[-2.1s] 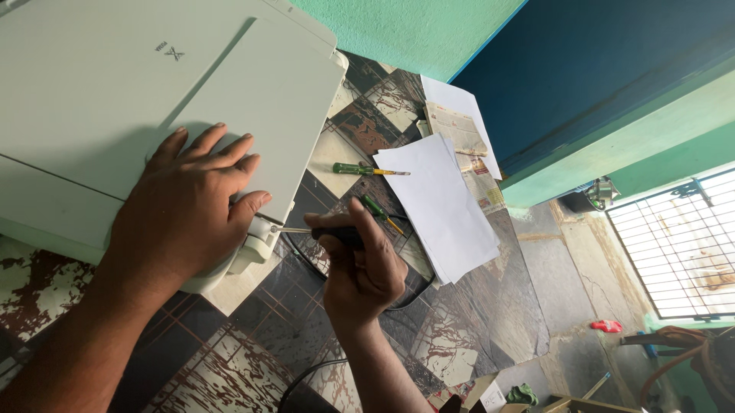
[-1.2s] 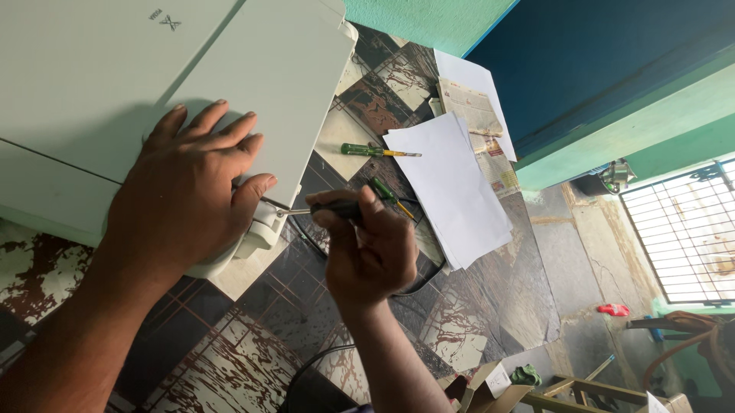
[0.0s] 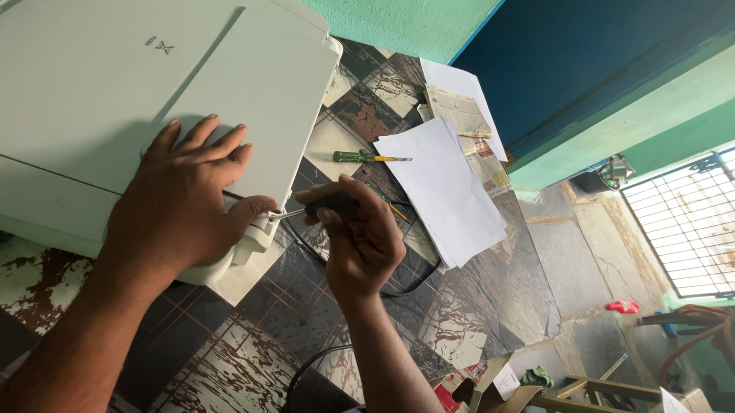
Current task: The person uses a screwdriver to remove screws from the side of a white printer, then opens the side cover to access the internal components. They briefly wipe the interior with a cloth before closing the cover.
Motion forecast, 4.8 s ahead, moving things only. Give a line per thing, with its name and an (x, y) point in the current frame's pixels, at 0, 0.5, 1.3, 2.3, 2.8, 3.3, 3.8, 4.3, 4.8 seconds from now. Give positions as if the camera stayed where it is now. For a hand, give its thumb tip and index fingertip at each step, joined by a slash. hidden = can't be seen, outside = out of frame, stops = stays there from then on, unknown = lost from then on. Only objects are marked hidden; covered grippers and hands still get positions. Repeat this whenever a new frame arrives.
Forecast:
black-handled screwdriver: (316, 208) (334, 215) (301, 215) (332, 234) (323, 253) (334, 233) (314, 228) (305, 220) (303, 204)
left hand: (275, 204)/(239, 155) (271, 208)/(237, 157) (266, 195)/(237, 156) (277, 207)/(238, 158) (275, 204)/(239, 158) (273, 207)/(232, 165) (269, 201)/(236, 157) (270, 195)/(233, 153) (295, 165)/(252, 128)
right hand: (326, 208)/(340, 181) (348, 217)/(371, 196) (289, 198)/(287, 183) (355, 245)/(371, 237) (357, 260)/(384, 246) (353, 245)/(375, 235) (328, 232)/(338, 227) (310, 212)/(309, 198) (293, 200)/(330, 177)

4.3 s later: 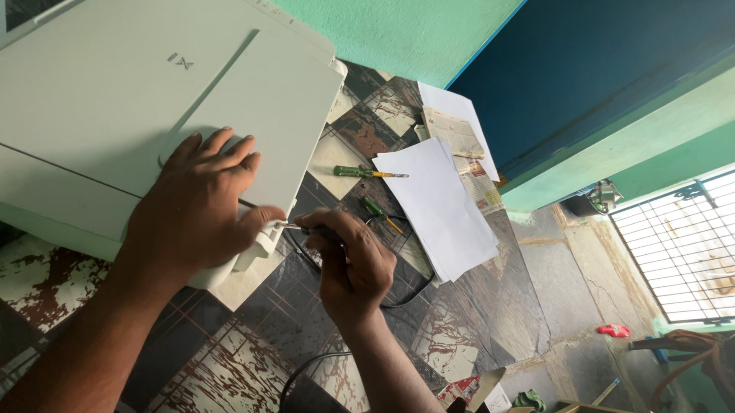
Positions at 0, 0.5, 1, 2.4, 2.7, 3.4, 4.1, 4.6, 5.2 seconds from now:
black-handled screwdriver: (312, 231) (310, 216) (322, 202) (323, 179) (327, 184) (383, 176) (340, 212) (340, 212) hidden
green-handled screwdriver with yellow shaft: (380, 215) (380, 215) (380, 215) (380, 215) (380, 215) (367, 212) (359, 211) (352, 177) (316, 173)
left hand: (278, 207)/(245, 167) (302, 179)/(262, 144) (293, 159)/(293, 103) (301, 151)/(292, 90) (300, 152)/(293, 92) (301, 149)/(293, 89) (302, 149)/(289, 91) (298, 151)/(284, 109) (296, 150)/(284, 111)
right hand: (317, 224)/(317, 210) (301, 212)/(336, 191) (310, 204)/(341, 202) (324, 180)/(347, 162) (324, 177)/(352, 162) (387, 176)/(407, 158) (360, 220)/(363, 205) (372, 168)/(377, 156) (335, 162)/(349, 154)

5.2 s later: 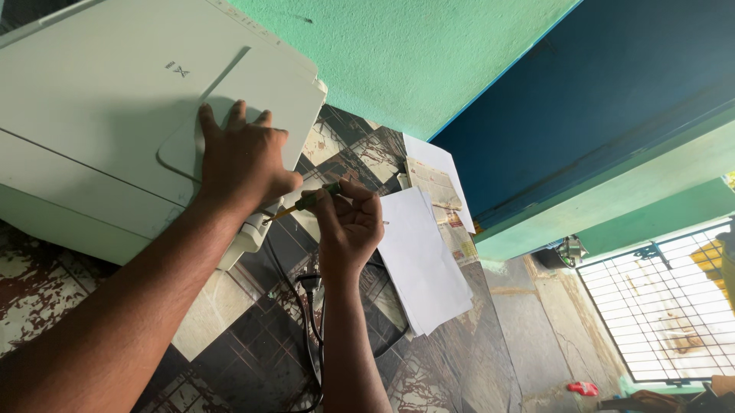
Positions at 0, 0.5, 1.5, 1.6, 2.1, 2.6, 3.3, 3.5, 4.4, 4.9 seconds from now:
green-handled screwdriver with yellow shaft: (303, 203) (302, 205) (297, 214) (300, 215) (301, 215) (297, 212) (284, 213) (286, 210) (298, 220) (288, 218)
right hand: (323, 194)/(338, 187) (321, 198)/(336, 188) (302, 213)/(325, 211) (305, 215)/(322, 211) (308, 209)/(322, 205) (291, 213)/(302, 195) (284, 209)/(286, 192) (285, 216)/(290, 187) (301, 221)/(314, 194) (291, 213)/(303, 205)

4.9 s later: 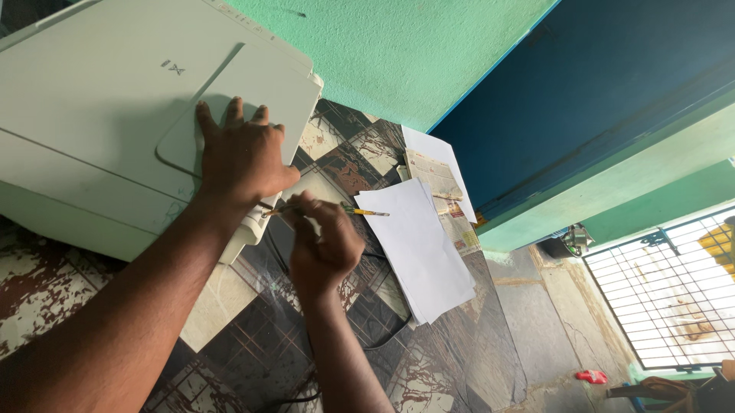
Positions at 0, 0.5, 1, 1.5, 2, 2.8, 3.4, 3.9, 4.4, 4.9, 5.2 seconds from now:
green-handled screwdriver with yellow shaft: (287, 209) (287, 210) (290, 208) (289, 210) (287, 204) (289, 206) (297, 202) (302, 203) (297, 202) (303, 207) (311, 209)
right hand: (290, 204)/(301, 196) (295, 204)/(299, 192) (302, 206)/(312, 190) (292, 205)/(293, 195) (296, 199)/(292, 191) (293, 200)/(294, 196) (305, 202)/(306, 188) (304, 202)/(312, 188) (286, 214)/(304, 192) (303, 199)/(315, 181) (316, 210)/(327, 183)

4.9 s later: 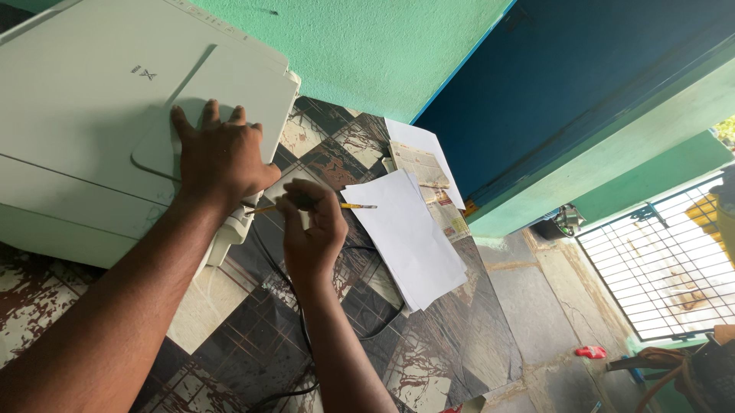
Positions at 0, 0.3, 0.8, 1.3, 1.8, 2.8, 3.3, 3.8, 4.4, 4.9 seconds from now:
green-handled screwdriver with yellow shaft: (283, 205) (290, 207) hidden hidden hidden (326, 239) (326, 239) hidden hidden (311, 214)
right hand: (284, 198)/(294, 179) (298, 208)/(306, 180) (255, 214)/(256, 206) (256, 221)/(255, 212) (254, 222)/(258, 218) (260, 227)/(259, 219) (261, 225)/(246, 215) (254, 221)/(253, 211) (250, 222)/(254, 214) (308, 218)/(309, 210)

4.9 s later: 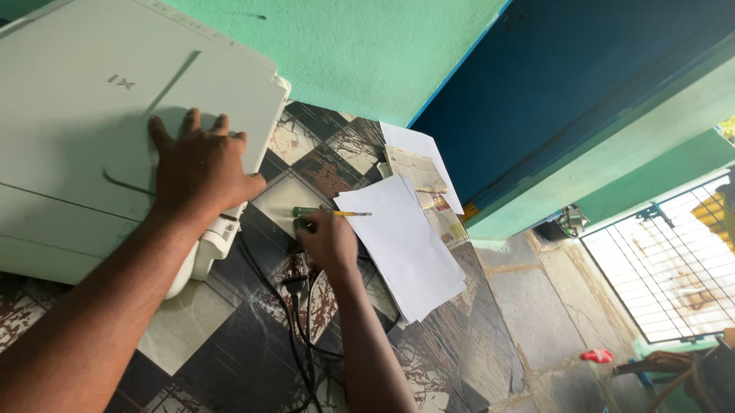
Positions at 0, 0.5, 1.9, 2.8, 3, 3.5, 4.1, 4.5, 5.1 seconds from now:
green-handled screwdriver with yellow shaft: (303, 224) (286, 212) (261, 218) (247, 219) (258, 216) hidden hidden hidden hidden
right hand: (300, 228)/(302, 220) (301, 209)/(315, 187) (259, 220)/(279, 211) (252, 221)/(249, 209) (276, 218)/(268, 214) (244, 241)/(238, 230) (237, 238)/(240, 236) (238, 240)/(242, 231) (241, 239)/(233, 233)

